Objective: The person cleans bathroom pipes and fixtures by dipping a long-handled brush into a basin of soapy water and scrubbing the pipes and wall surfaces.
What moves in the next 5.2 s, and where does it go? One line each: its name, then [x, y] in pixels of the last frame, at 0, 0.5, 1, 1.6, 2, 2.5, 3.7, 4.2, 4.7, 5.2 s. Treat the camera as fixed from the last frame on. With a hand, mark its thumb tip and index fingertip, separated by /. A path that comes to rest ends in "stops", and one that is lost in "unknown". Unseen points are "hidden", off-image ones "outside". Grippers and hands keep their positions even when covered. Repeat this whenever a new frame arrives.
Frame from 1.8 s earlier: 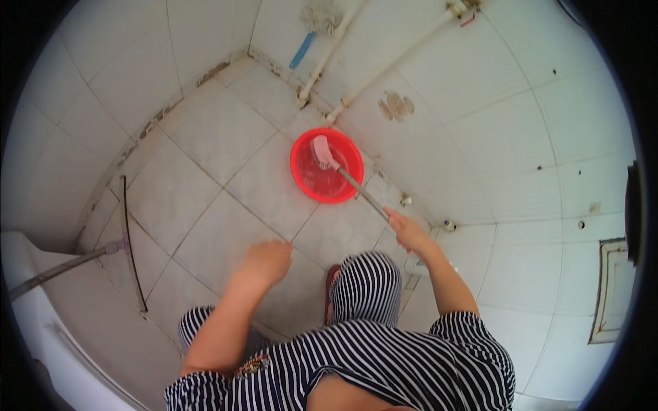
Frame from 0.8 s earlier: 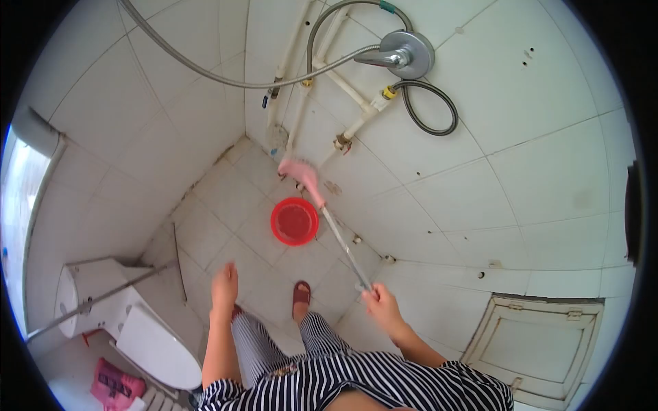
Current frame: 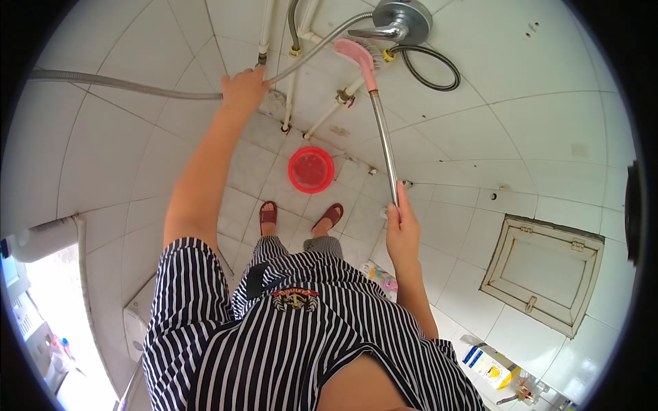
long-handled pink scrub brush: [387, 144] [371, 128] [380, 139] [367, 128] [363, 120] [367, 121] [407, 129] [392, 122] [379, 116] [365, 126]
silver flexible shower hose: [206, 97] [199, 147] [204, 151] [206, 145] [204, 142] [210, 137] [190, 131] [168, 147] [149, 146] [152, 150]
left hand: [265, 81]/[260, 68] [282, 113]/[278, 99] [279, 125]/[281, 105] [290, 122]/[292, 101] [288, 115]/[290, 95] [311, 118]/[312, 98] [312, 95]/[312, 79] [273, 82]/[269, 71] [247, 61]/[243, 51] [237, 74]/[233, 63]
right hand: [392, 207]/[401, 183] [382, 180]/[387, 161] [386, 191]/[392, 172] [373, 176]/[380, 156] [372, 168]/[379, 147] [375, 169]/[380, 150] [422, 170]/[421, 157] [414, 155]/[411, 141] [397, 162]/[396, 143] [383, 165]/[382, 147]

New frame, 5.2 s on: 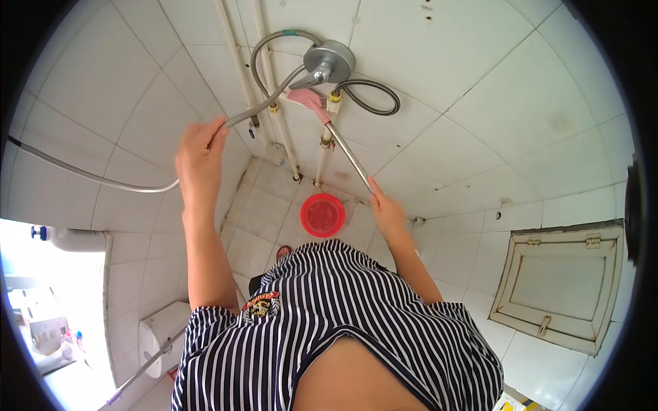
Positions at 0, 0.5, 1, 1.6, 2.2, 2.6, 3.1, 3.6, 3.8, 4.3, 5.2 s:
long-handled pink scrub brush: [354, 160] [354, 155] [347, 155] [337, 147] [349, 169] [440, 183] [433, 133] [414, 107] [409, 53] outside [230, 43]
silver flexible shower hose: [172, 186] [172, 190] [174, 189] [172, 187] [180, 191] [186, 187] [180, 184] [184, 188] [186, 188] [168, 202] [169, 216]
left hand: [222, 128]/[220, 119] [226, 130]/[225, 120] [230, 128]/[228, 118] [239, 131]/[237, 120] [257, 137]/[261, 123] [252, 140]/[256, 129] [255, 147]/[258, 135] [262, 159]/[267, 145] [270, 163]/[276, 152] [263, 167]/[269, 155] [268, 176]/[277, 162]
right hand: [373, 195]/[371, 178] [374, 197]/[373, 177] [369, 191]/[365, 173] [353, 190]/[353, 169] [360, 211]/[363, 192] [434, 239]/[441, 218] [451, 195]/[453, 169] [441, 172]/[441, 146] [475, 128]/[468, 93] outside [229, 34]/[236, 29]

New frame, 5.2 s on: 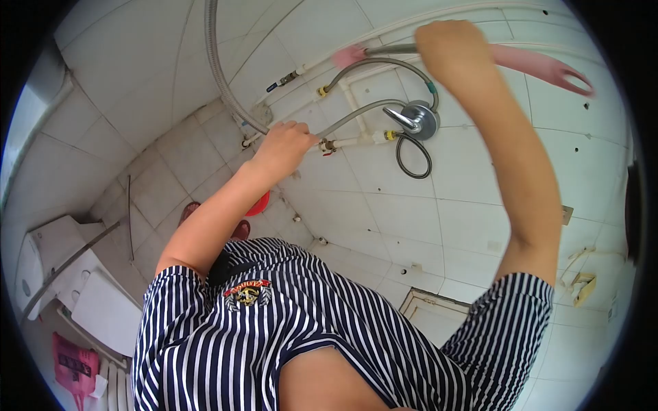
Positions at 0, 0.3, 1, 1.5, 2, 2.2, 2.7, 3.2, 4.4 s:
long-handled pink scrub brush: [419, 48] [404, 47] [418, 50] [395, 64] [388, 70] [376, 71] [317, 87] [346, 60] [384, 51]
silver flexible shower hose: [247, 117] [254, 118] [268, 97] stops
left hand: [299, 146]/[314, 139] [294, 150]/[309, 143] [314, 139]/[326, 128] [375, 80]/[375, 59] [382, 78]/[374, 69] [367, 83]/[362, 68] [171, 229]/[175, 223] [156, 254]/[156, 249] [156, 257]/[156, 252]
right hand: [431, 47]/[434, 48] [416, 43]/[416, 43] [434, 47]/[441, 48] [391, 66]/[394, 59] [481, 80]/[495, 62] [440, 52]/[432, 58] [341, 66]/[343, 70] [390, 19]/[383, 29] [462, 18]/[455, 23]

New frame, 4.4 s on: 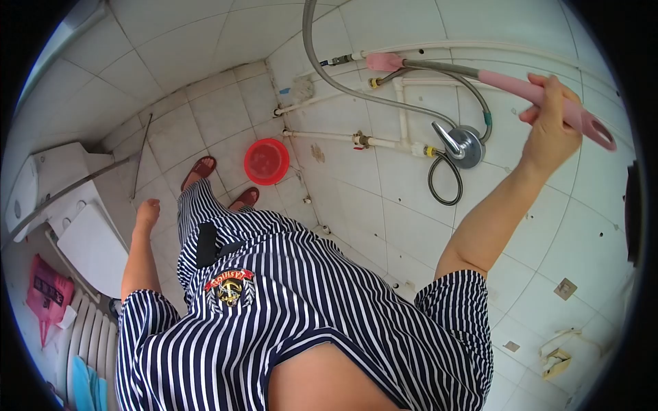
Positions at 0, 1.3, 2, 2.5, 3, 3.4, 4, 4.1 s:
long-handled pink scrub brush: [465, 72] [452, 77] [481, 82] [414, 70] [357, 78] [464, 72] [509, 99] [507, 98]
left hand: [157, 204]/[158, 199] [157, 203]/[157, 197] [161, 203]/[162, 199] [162, 207]/[164, 202] [171, 195]/[172, 189] [162, 202]/[162, 197] [159, 204]/[160, 199] [164, 200]/[165, 196]
right hand: [545, 74]/[535, 74] [526, 90]/[525, 85] [558, 101]/[556, 96] [469, 61]/[469, 61] [380, 62]/[384, 63] [540, 76]/[539, 75] [589, 142]/[583, 136] [579, 132]/[573, 123]

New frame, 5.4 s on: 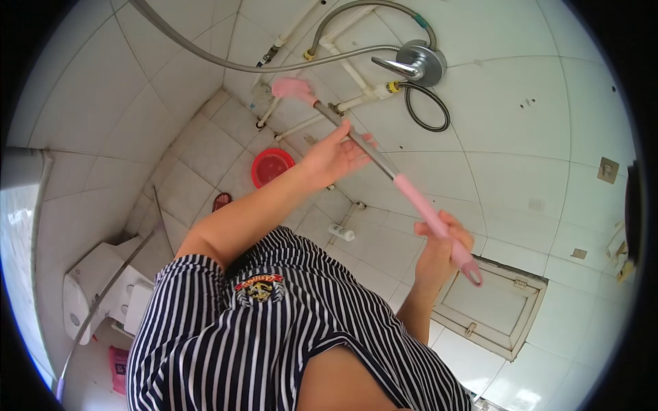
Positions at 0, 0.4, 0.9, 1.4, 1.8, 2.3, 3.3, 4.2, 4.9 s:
long-handled pink scrub brush: [378, 161] [358, 194] [354, 166] [356, 146] [337, 149] [332, 139] [336, 154] [334, 162] [338, 168]
silver flexible shower hose: [242, 68] [242, 68] [242, 68] [226, 77] [344, 41] [477, 112] [586, 186] [546, 208] [511, 188]
left hand: [347, 122]/[362, 133] [365, 172]/[369, 175] [299, 66]/[297, 50] [280, 96]/[274, 90] [309, 96]/[303, 83] [340, 102]/[332, 88] [410, 134]/[407, 116] [408, 144]/[403, 128] [414, 119]/[408, 103]
right hand: [442, 236]/[450, 231] [366, 272]/[375, 239] [352, 177]/[348, 172] [354, 161]/[361, 144] [335, 163]/[343, 145] [328, 153]/[338, 132] [331, 170]/[342, 155] [329, 176]/[341, 162] [333, 181]/[341, 168]

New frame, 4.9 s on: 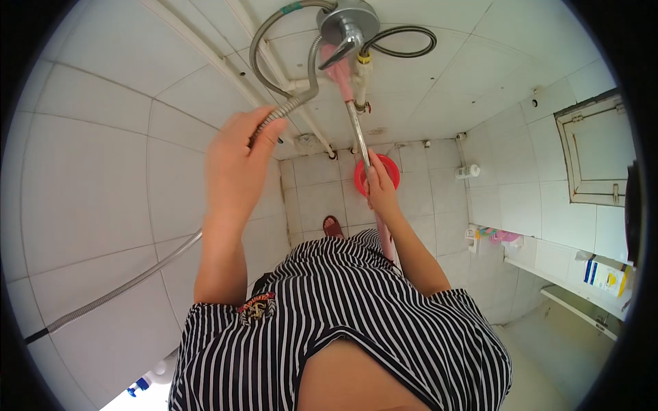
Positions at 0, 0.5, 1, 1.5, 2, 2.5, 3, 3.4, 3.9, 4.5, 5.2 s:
long-handled pink scrub brush: [365, 156] [369, 164] [393, 152] [415, 151] [414, 139] [388, 135] [368, 129] [373, 128] [394, 133] [404, 142] [371, 149]
silver flexible shower hose: [195, 237] [185, 234] [183, 235] [182, 220] [181, 215] [182, 216] [184, 217] [187, 219] [184, 224] stops
left hand: [284, 123]/[275, 113] [260, 105]/[253, 96] [253, 99]/[247, 92] [244, 96]/[240, 90] [237, 96]/[231, 90] [225, 103]/[220, 100] [225, 108]/[220, 104] [228, 105]/[223, 102] [226, 108]/[221, 105] [225, 105]/[220, 102] [227, 92]/[223, 88]
right hand: [370, 170]/[368, 152] [374, 174]/[370, 158] [399, 174]/[401, 154] [429, 174]/[424, 153] [426, 156]/[420, 138] [401, 148]/[395, 133] [382, 142]/[375, 127] [385, 138]/[379, 125] [404, 141]/[399, 129] [414, 151]/[410, 139] [386, 159]/[384, 139]

